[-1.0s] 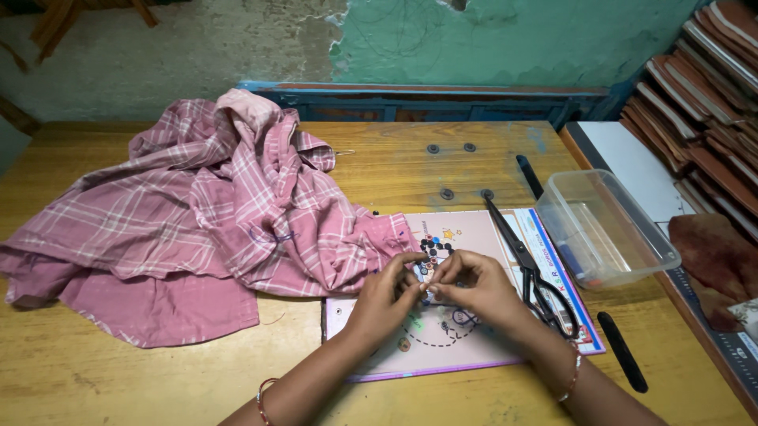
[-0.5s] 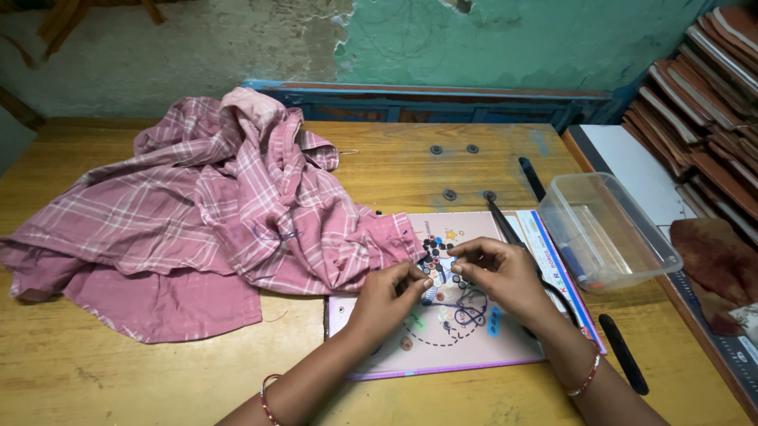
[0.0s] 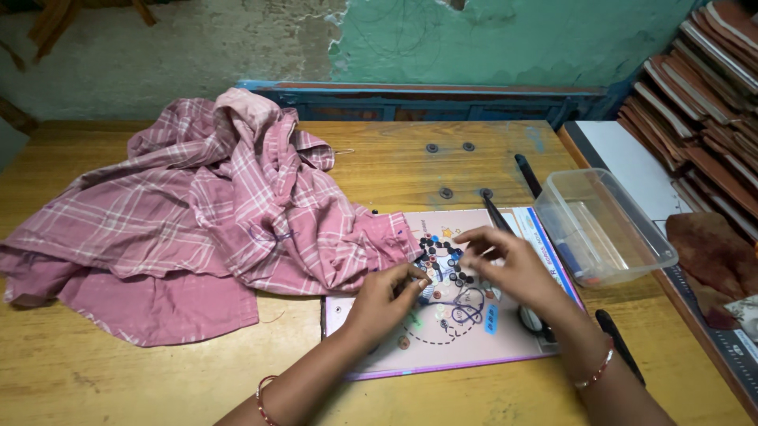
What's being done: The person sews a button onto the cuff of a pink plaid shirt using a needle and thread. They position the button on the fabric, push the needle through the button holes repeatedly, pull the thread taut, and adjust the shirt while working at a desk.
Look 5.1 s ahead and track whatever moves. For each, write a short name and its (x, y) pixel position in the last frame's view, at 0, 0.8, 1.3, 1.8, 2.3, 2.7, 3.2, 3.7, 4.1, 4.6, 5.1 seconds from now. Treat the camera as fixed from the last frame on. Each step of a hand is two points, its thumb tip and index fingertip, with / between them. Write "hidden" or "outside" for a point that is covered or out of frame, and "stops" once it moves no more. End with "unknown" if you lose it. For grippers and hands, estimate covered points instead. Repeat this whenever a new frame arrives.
needle with dark thread: (457, 298) (455, 297) (464, 255) (498, 211) (537, 164) (638, 233) (435, 315) (432, 316) (434, 318) (430, 318) (437, 318)
left hand: (423, 284)/(425, 281) (424, 283)/(425, 280) (426, 280)/(427, 280) (436, 271)/(435, 267) (426, 242)/(432, 245) (430, 251)/(432, 258) (340, 215)/(339, 196) (327, 215)/(332, 204) (347, 224)/(357, 202) (290, 140)/(276, 145) (330, 148)/(327, 123)
right hand: (464, 262)/(458, 246) (463, 297)/(455, 289) (497, 218)/(494, 218) (583, 94)/(570, 77) outside (751, 80)/(746, 75) (378, 256)/(387, 233) (400, 255)/(392, 238) (406, 264)/(379, 253) (387, 262)/(378, 235) (400, 241)/(408, 254)

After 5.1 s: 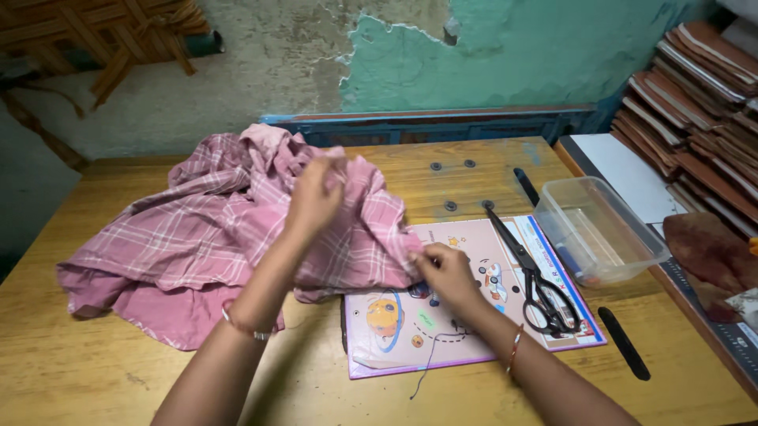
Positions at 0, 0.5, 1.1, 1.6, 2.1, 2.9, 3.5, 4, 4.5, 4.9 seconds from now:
pink plaid shirt: (246, 234) (251, 233) (245, 230) (247, 236) (258, 223) (232, 241) (234, 238) (233, 236) (232, 230) (232, 223)
needle with dark thread: (450, 329) (454, 315) (453, 322) (465, 333) (469, 333) (441, 339) (454, 323) (489, 321) (501, 320) (498, 326)
left hand: (344, 171)/(340, 150) (321, 268)/(330, 215) (292, 219)/(306, 198) (386, 210)/(363, 179) (255, 130)/(259, 123) (314, 287)/(334, 263) (324, 266)/(325, 272) (306, 223)/(312, 227) unknown
right hand: (411, 256)/(419, 269) (456, 214)/(446, 213) (416, 257)/(411, 266) (372, 336)/(379, 334) (377, 313)/(380, 317) (413, 308)/(412, 303) (437, 260)/(436, 254) (484, 214)/(470, 214) (571, 213)/(550, 208) (552, 227)/(534, 217)

